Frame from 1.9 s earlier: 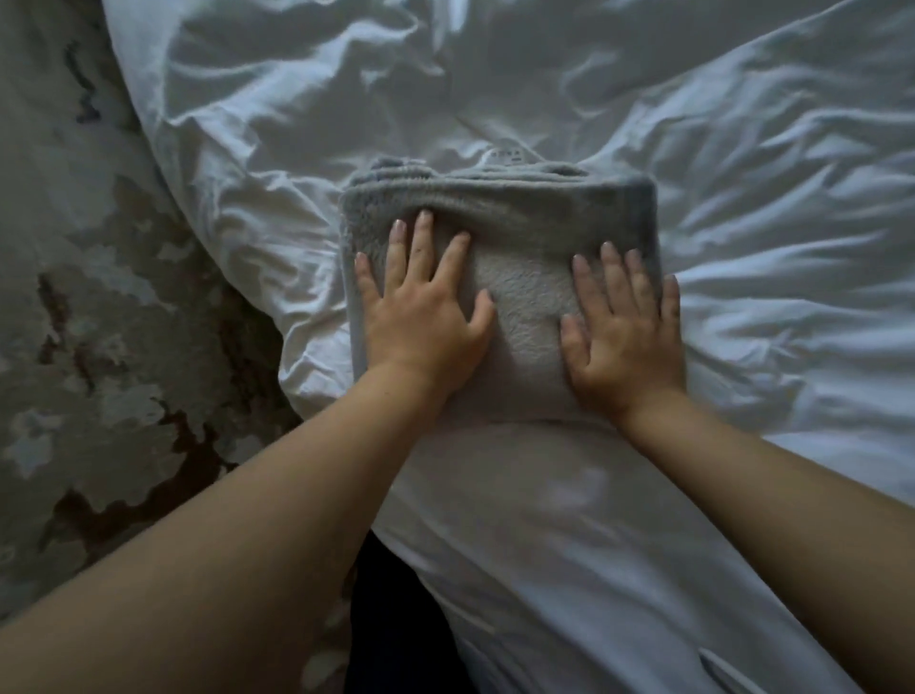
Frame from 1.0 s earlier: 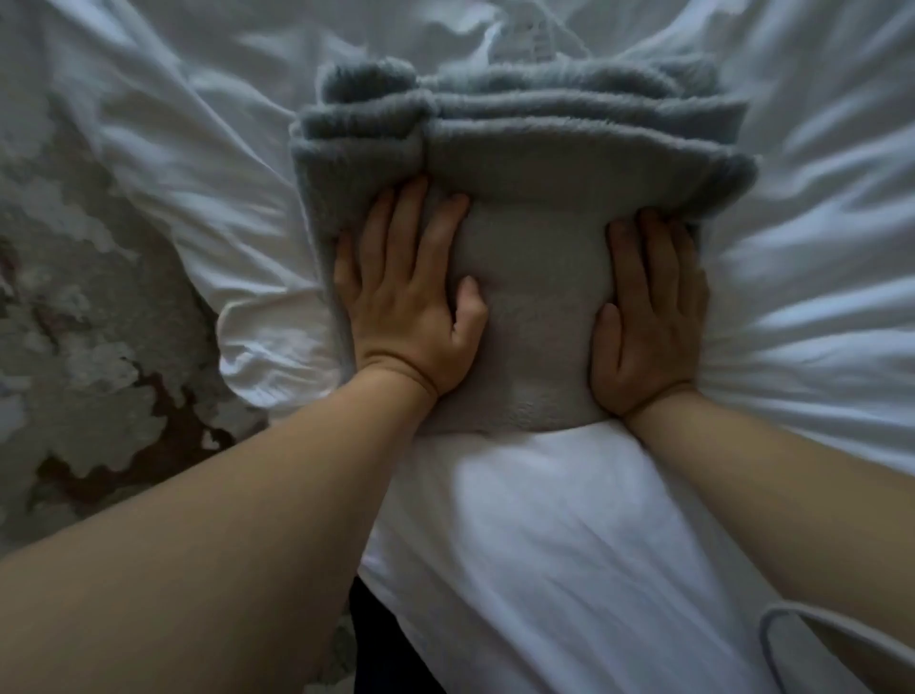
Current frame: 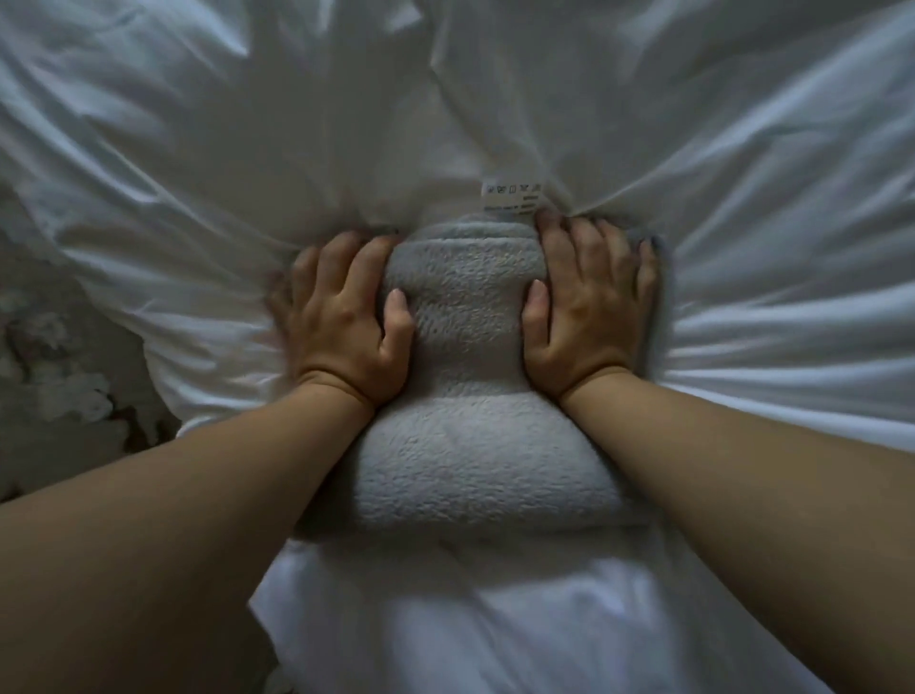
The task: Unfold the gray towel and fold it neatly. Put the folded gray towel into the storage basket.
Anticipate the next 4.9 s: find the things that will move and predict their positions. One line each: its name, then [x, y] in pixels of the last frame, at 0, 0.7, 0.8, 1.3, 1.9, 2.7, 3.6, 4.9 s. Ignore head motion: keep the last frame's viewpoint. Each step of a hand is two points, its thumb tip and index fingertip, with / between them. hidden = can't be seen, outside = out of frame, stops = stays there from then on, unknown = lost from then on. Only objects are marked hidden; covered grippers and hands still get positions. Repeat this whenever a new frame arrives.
light gray folded towel: [469, 379] [493, 446] [490, 465] hidden hidden hidden hidden hidden
left hand: [401, 290]/[385, 243] [318, 375]/[315, 364] [309, 363]/[317, 378] unknown
right hand: [532, 279]/[551, 211] [664, 416]/[651, 413] [678, 423]/[638, 436] unknown

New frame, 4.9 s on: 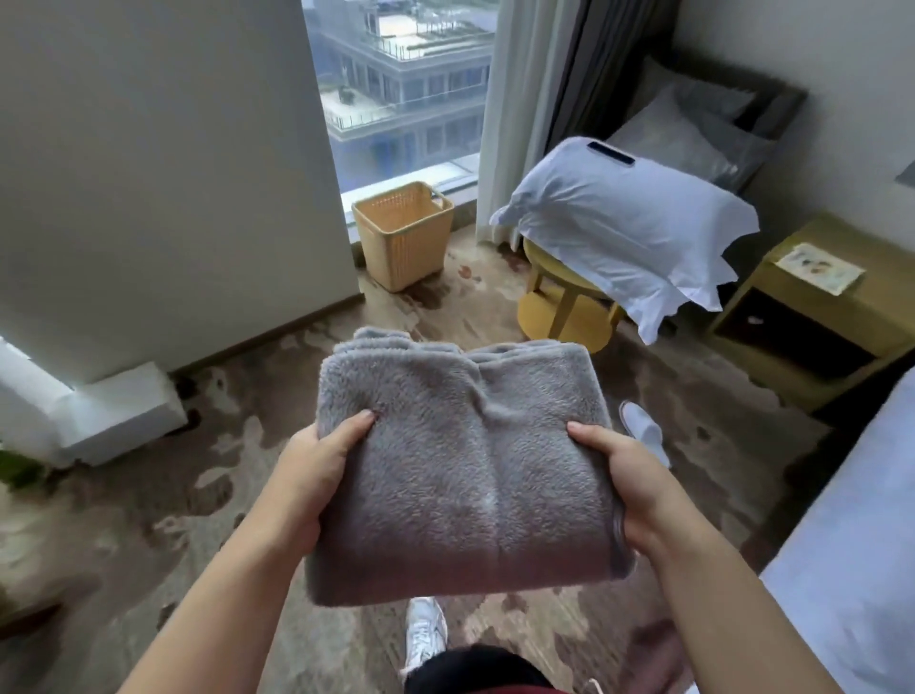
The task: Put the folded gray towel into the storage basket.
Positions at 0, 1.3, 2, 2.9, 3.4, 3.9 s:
light gray folded towel: [467, 469] [489, 125] [436, 98] [420, 183] [405, 240] [407, 266]
left hand: [371, 410]/[377, 424] [452, 99]/[454, 106] [399, 90]/[403, 98] [391, 176]/[394, 180] [375, 235]/[380, 247] [377, 261]/[375, 273]
right hand: [566, 427]/[571, 402] [527, 108]/[523, 115] [455, 72]/[455, 81] [422, 164]/[426, 173] [409, 222]/[412, 227] [416, 246]/[424, 250]

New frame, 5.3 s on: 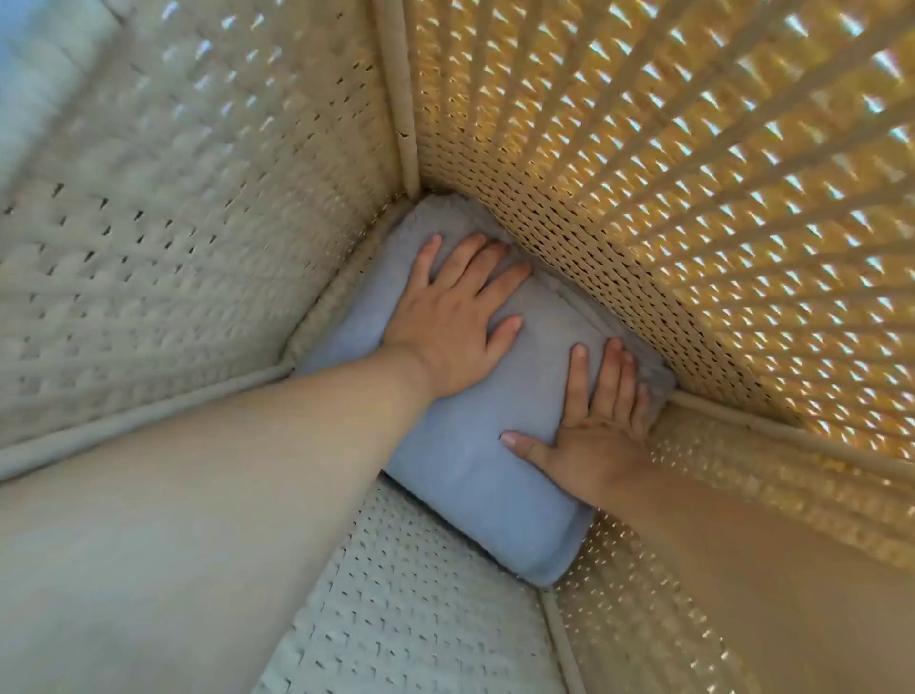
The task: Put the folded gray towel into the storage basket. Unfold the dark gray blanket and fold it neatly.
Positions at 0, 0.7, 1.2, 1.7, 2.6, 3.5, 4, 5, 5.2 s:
light gray folded towel: [486, 393] [499, 416] [499, 416] [499, 416] hidden hidden hidden hidden hidden

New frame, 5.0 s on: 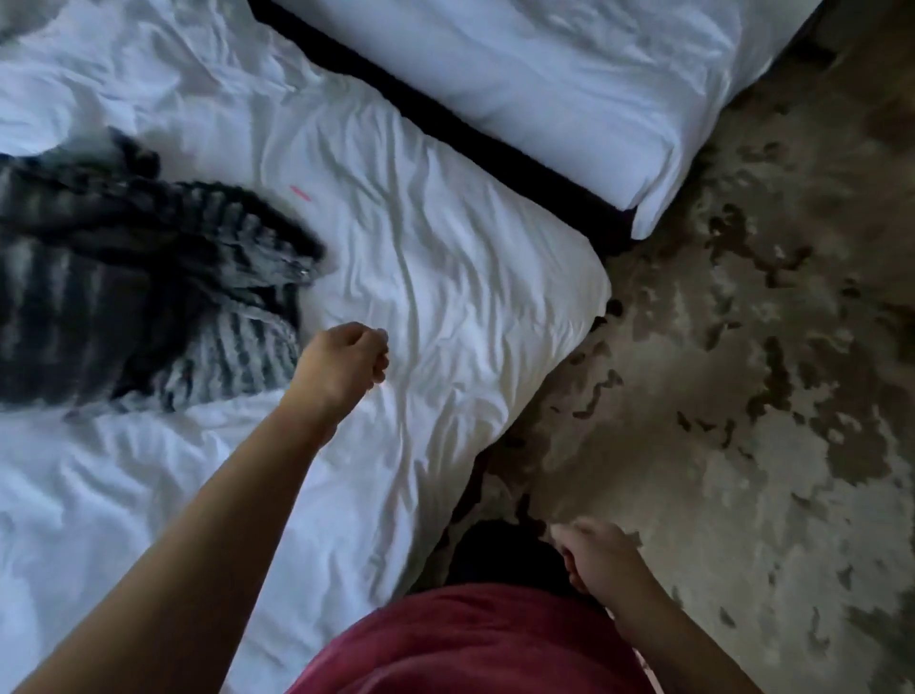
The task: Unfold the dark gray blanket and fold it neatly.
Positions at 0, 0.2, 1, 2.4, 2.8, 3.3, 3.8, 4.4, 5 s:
dark gray ribbed blanket: [143, 286] [143, 286] [142, 247] [168, 48] [156, 76] [187, 53] [209, 120] [224, 112] [175, 138]
left hand: [376, 337]/[385, 359] [294, 392]/[304, 403] [339, 408]/[350, 404] [312, 215]/[304, 194] [201, 217]/[181, 232] [220, 193]/[192, 188] [204, 89]/[210, 85] [263, 90]/[158, 10] outside
right hand: [554, 529]/[566, 554] [490, 397]/[502, 403] [279, 270]/[275, 256] [367, 2]/[348, 15] [428, 4]/outside outside [312, 131]/[268, 49] [221, 35]/[201, 1] [171, 137]/[149, 90]

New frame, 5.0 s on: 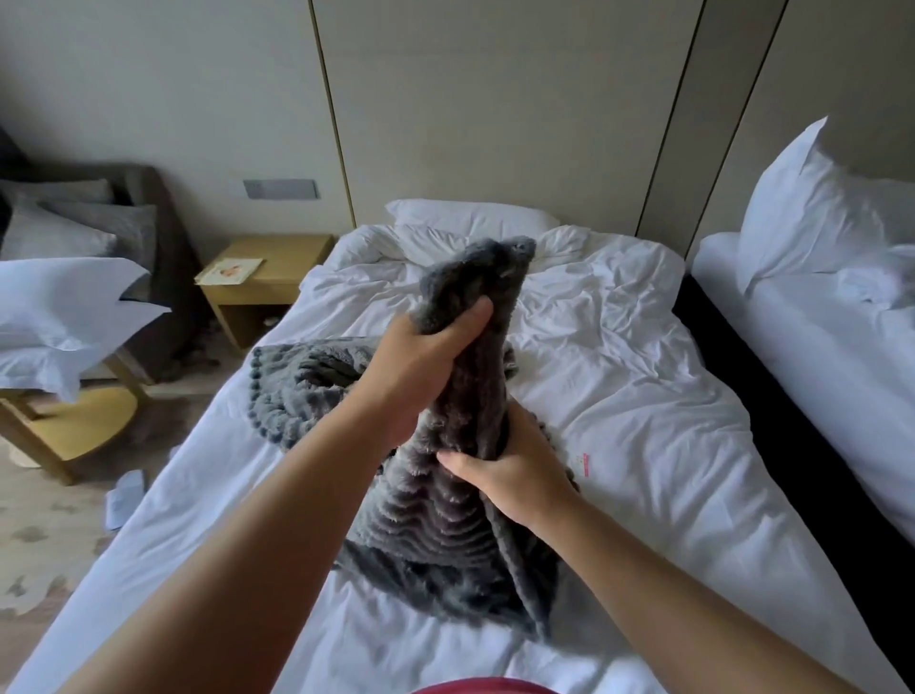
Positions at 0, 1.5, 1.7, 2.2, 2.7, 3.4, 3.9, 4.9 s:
dark gray ribbed blanket: [436, 465] [409, 442] [411, 464] [437, 465] [421, 467] [428, 470] [432, 466] [403, 467]
left hand: [492, 304]/[497, 312] [374, 344]/[410, 348] [330, 375]/[325, 374] [452, 400]/[466, 390] [373, 382]/[362, 359] [433, 415]/[441, 392] [485, 481]/[483, 422] [392, 530]/[378, 486]
right hand: [442, 455]/[458, 419] [477, 466]/[470, 448] [534, 402]/[539, 420] [457, 409]/[466, 385] [548, 424]/[547, 444] [510, 468]/[520, 476] [460, 409]/[459, 412] [445, 509]/[433, 477]

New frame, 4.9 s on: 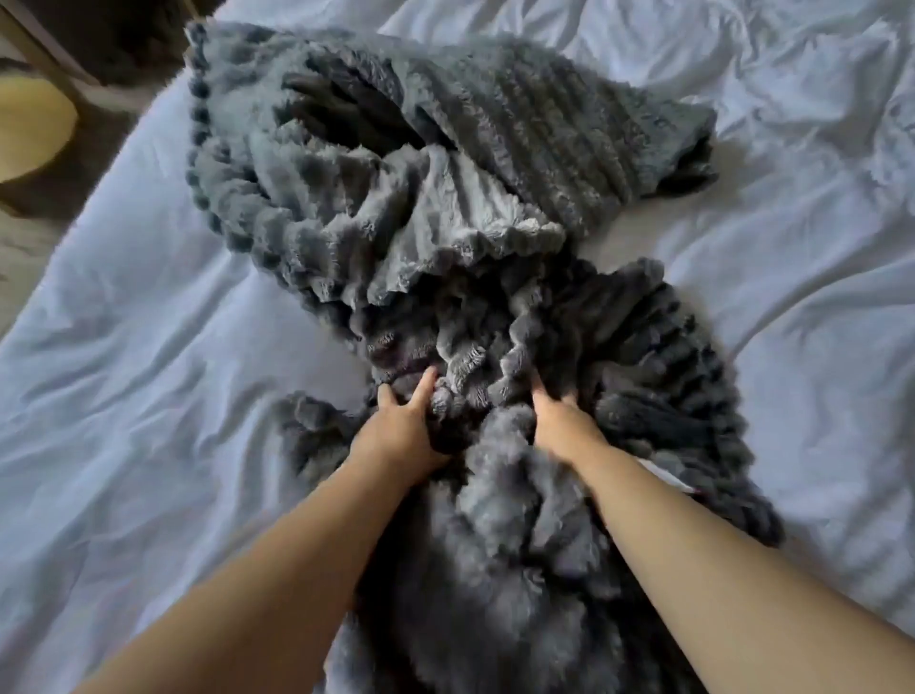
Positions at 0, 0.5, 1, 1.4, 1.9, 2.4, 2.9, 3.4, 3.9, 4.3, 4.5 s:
dark gray ribbed blanket: [479, 336] [475, 379] [495, 551] hidden hidden hidden [790, 349] hidden hidden hidden hidden
left hand: [451, 447]/[431, 361] [433, 432]/[431, 419] outside unknown
right hand: [544, 424]/[526, 359] [544, 421]/[548, 438] outside unknown

